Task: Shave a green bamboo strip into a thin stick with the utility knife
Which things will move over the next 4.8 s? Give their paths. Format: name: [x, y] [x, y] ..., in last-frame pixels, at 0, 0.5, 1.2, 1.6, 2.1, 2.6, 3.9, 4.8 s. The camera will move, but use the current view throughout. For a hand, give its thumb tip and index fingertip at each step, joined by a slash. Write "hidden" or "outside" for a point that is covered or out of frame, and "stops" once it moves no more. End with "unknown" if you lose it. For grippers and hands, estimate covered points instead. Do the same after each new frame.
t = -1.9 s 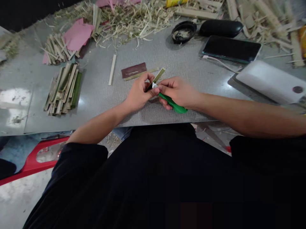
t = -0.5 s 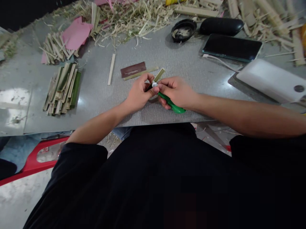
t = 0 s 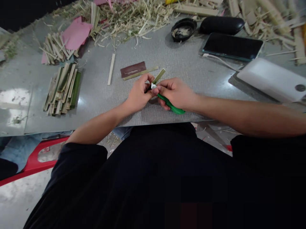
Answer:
left hand: [165, 91]/[149, 85] [166, 92]/[149, 85] [165, 90]/[148, 86] [165, 85]/[148, 85] [161, 87]/[148, 85] [160, 85]/[148, 86] [160, 95]/[150, 85] [162, 92]/[152, 82]
right hand: [146, 85]/[159, 96] [144, 86]/[158, 95] [145, 86]/[158, 96] [149, 82]/[161, 94] [149, 81]/[161, 93] [151, 82]/[161, 93] [146, 85]/[160, 95] [147, 88]/[162, 97]

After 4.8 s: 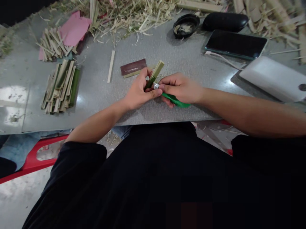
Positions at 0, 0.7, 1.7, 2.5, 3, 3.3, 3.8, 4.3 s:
left hand: [163, 90]/[153, 81] [162, 90]/[151, 85] [163, 85]/[150, 85] [165, 90]/[150, 84] [165, 86]/[151, 83] [160, 88]/[152, 84] [167, 92]/[150, 84] [167, 95]/[151, 83]
right hand: [148, 86]/[163, 95] [149, 82]/[161, 90] [151, 79]/[163, 91] [144, 81]/[160, 94] [148, 78]/[163, 90] [144, 85]/[161, 95] [144, 84]/[162, 94] [145, 89]/[162, 96]

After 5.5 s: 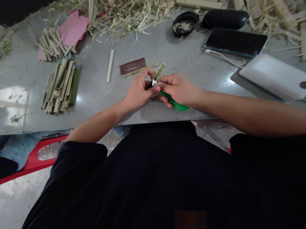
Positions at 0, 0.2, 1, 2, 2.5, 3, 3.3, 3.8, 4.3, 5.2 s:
left hand: [164, 90]/[149, 82] [166, 95]/[150, 83] [165, 96]/[152, 83] [165, 89]/[150, 82] [164, 89]/[150, 82] [163, 90]/[151, 82] [165, 98]/[151, 83] [165, 97]/[151, 83] [165, 92]/[152, 82] [166, 93]/[153, 82]

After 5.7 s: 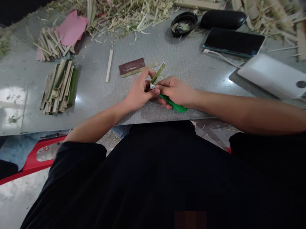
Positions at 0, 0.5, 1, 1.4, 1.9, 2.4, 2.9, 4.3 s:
right hand: [149, 86]/[158, 94] [143, 88]/[158, 96] [142, 89]/[159, 97] [143, 88]/[158, 97] [144, 87]/[158, 96] [146, 86]/[157, 95] [145, 87]/[157, 95] [148, 83]/[158, 92]

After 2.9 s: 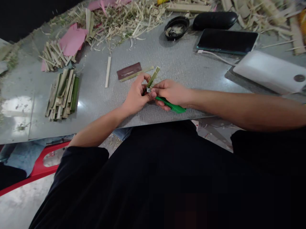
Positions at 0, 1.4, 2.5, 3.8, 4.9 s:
green utility knife: [167, 102] [167, 100] [168, 101] [169, 89] [175, 79]
left hand: [160, 97]/[148, 85] [160, 91]/[147, 84] [158, 93]/[147, 84] [151, 88]/[145, 82] [150, 88]/[145, 81]
right hand: [142, 90]/[155, 98] [146, 86]/[155, 94] [148, 89]/[155, 95] [149, 75]/[159, 85] [152, 55]/[165, 72]

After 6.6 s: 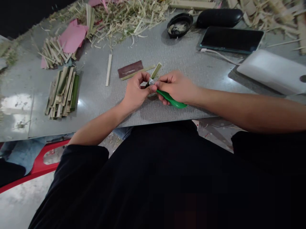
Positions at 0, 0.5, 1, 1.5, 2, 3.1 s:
green utility knife: [168, 96] [169, 97] [172, 82] [174, 81] [173, 79] [172, 95]
green bamboo strip: [154, 77] [154, 77] [153, 79] [153, 81] [155, 77] [149, 82]
right hand: [146, 83]/[159, 93] [146, 87]/[157, 95] [158, 63]/[167, 75] [152, 75]/[157, 72] [148, 72]/[162, 75] [148, 84]/[159, 95]

